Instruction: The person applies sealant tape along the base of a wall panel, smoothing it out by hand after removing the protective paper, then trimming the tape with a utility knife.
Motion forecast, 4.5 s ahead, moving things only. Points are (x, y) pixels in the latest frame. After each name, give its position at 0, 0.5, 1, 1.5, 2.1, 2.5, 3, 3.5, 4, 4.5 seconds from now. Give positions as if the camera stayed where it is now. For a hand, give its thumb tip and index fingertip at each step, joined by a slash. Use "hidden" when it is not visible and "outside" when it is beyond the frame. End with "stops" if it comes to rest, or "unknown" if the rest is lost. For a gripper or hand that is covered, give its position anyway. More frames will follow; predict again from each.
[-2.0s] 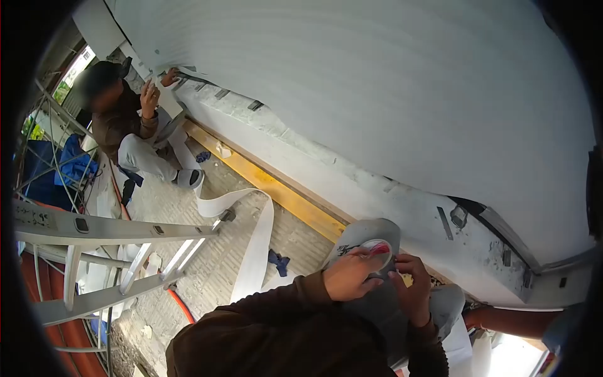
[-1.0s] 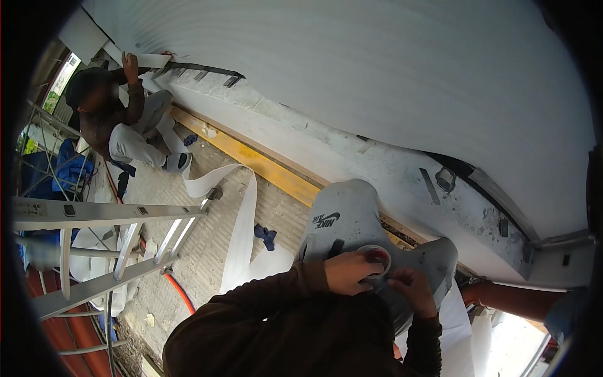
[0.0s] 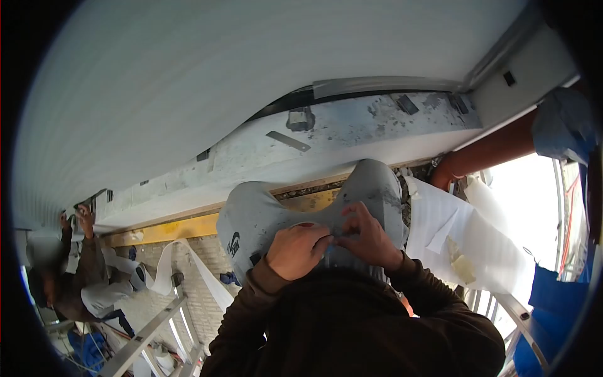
roll of gray duct tape: (309, 233) (331, 249) (336, 259) (337, 248) (318, 232) (317, 236) (317, 234) (319, 228) (324, 229) (318, 243)
small scrap of gray tape: hidden hidden hidden (351, 243) (405, 210) (403, 195) hidden hidden hidden hidden
left hand: (329, 240)/(325, 239) (339, 250)/(335, 249) (346, 246)/(343, 247) (343, 247)/(342, 244) (325, 209)/(326, 212) (322, 215)/(320, 216) (321, 214)/(321, 213) (326, 226)/(325, 212) (336, 239)/(335, 211) (328, 254)/(328, 221)
right hand: (338, 237)/(344, 228) (347, 252)/(350, 247) (359, 255)/(360, 255) (356, 250)/(360, 244) (415, 214)/(413, 207) (408, 193)/(410, 202) (401, 217)/(402, 223) (400, 222)/(406, 231) (359, 216)/(365, 205) (381, 211)/(388, 212)

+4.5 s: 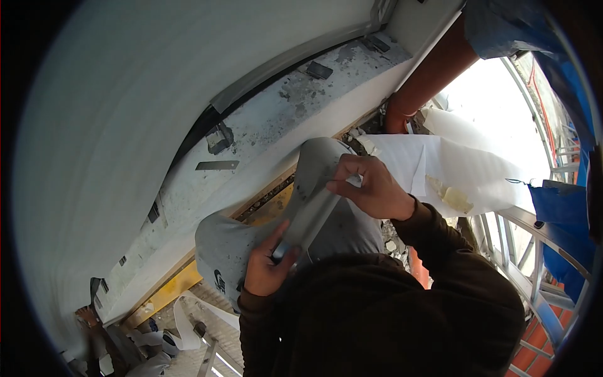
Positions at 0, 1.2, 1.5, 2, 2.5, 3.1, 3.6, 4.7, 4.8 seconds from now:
roll of gray duct tape: (285, 250) (314, 248) (297, 262) (254, 280) (266, 281) (282, 283) (285, 277) (292, 283) (292, 283)
long strip of gray duct tape: (314, 215) hidden hidden (313, 261) (308, 243) (323, 215) (380, 249) (216, 246) (250, 232)
left hand: (300, 256)/(286, 224) (319, 244)/(311, 225) (302, 271)/(294, 238) (264, 284)/(262, 266) (287, 261)/(285, 253) (285, 263)/(288, 261) (319, 286)/(316, 259) (307, 286)/(260, 225) (299, 266)/(263, 231)
right hand: (327, 193)/(337, 191) (330, 246)/(312, 222) (326, 245)/(326, 233) (363, 233)/(370, 225) (316, 269)/(285, 220) (313, 272)/(308, 270) (507, 249)/(508, 256) unknown

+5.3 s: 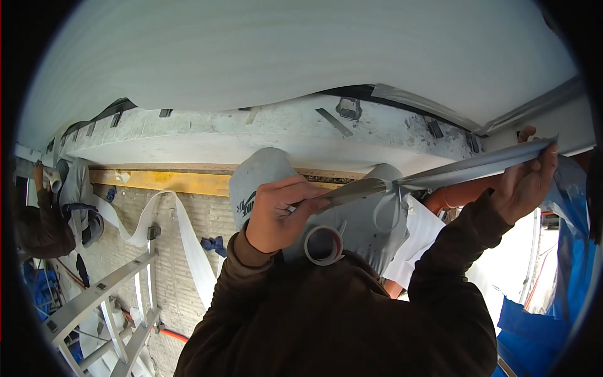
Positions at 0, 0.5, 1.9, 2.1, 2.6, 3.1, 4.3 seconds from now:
long strip of gray duct tape: (438, 175) (424, 190) (274, 86) (275, 88) (248, 30) (190, 69) (244, 60)
left hand: (314, 203)/(327, 191) (287, 210)/(290, 203) (158, 98)/(156, 106) (151, 102)/(149, 105) (118, 58)/(124, 57) (74, 93)/(78, 87) (130, 69)/(135, 66)
right hand: (553, 149)/(549, 138) (560, 173)/(557, 165) (400, 102)/(400, 103) (396, 107)/(399, 108) (393, 55)/(399, 60) (321, 56)/(327, 59) (370, 78)/(374, 82)

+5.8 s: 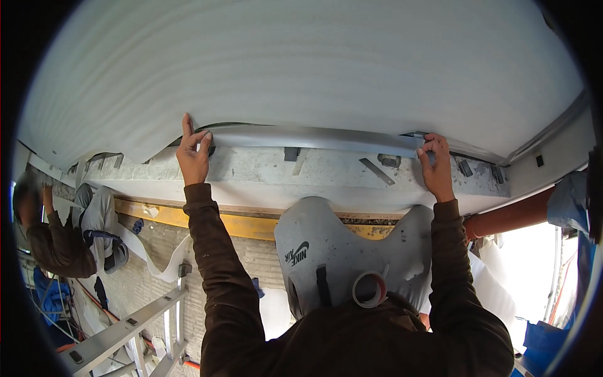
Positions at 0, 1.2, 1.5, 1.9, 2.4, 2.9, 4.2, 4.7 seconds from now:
long strip of gray duct tape: (314, 138) (324, 130) (320, 143) (326, 134) (316, 129) (311, 126) (318, 128) (324, 128)
left hand: (208, 134)/(208, 130) (211, 127)/(210, 130) (202, 133)/(204, 138) (210, 130)/(210, 132) (215, 124)/(211, 125) (215, 126)/(213, 127) (226, 124)/(214, 130) (229, 120)/(214, 131)
right hand: (422, 151)/(426, 151) (420, 142)/(423, 142) (420, 152)/(425, 153) (426, 145)/(430, 147) (422, 140)/(426, 143) (421, 139)/(425, 142) (421, 138)/(432, 135) (276, 182)/(264, 136)

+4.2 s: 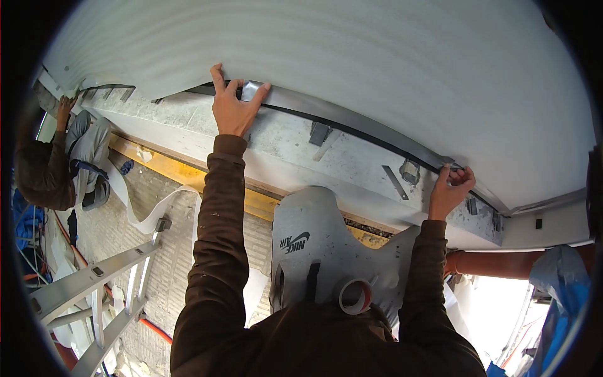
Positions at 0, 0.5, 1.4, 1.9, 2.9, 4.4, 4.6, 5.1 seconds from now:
left hand: (263, 85)/(246, 87) (267, 82)/(246, 88) (261, 81)/(244, 88) (236, 86)/(229, 85) (244, 89)/(242, 90) (248, 90)/(244, 93) (242, 93)/(234, 94) (279, 119)/(281, 93)
right hand: (447, 166)/(457, 166) (298, 162)/(302, 111) (418, 193)/(431, 154) (443, 192)/(445, 186) (444, 171)/(438, 174) (309, 183)/(310, 139) (286, 145)/(279, 112) (285, 136)/(282, 107)

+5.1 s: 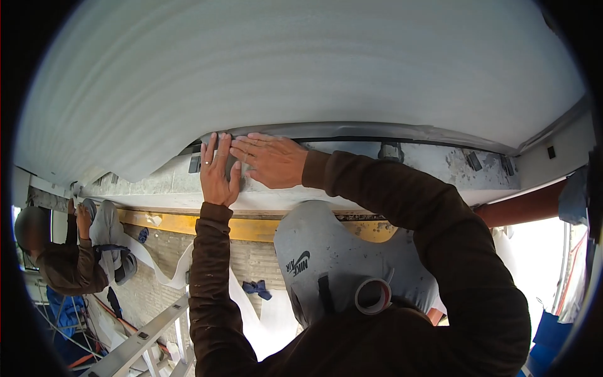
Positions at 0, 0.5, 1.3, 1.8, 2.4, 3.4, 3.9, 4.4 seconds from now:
left hand: (236, 160)/(228, 135) (233, 157)/(225, 134) (316, 167)/(311, 129) (299, 188)/(299, 144) (288, 172)/(290, 136) (203, 178)/(179, 172) unknown
right hand: (248, 173)/(235, 148) (373, 174)/(361, 138) (381, 179)/(368, 138) (406, 205)/(393, 153) (401, 192)/(391, 145) (393, 233)/(379, 218) (330, 239)/(335, 229) unknown

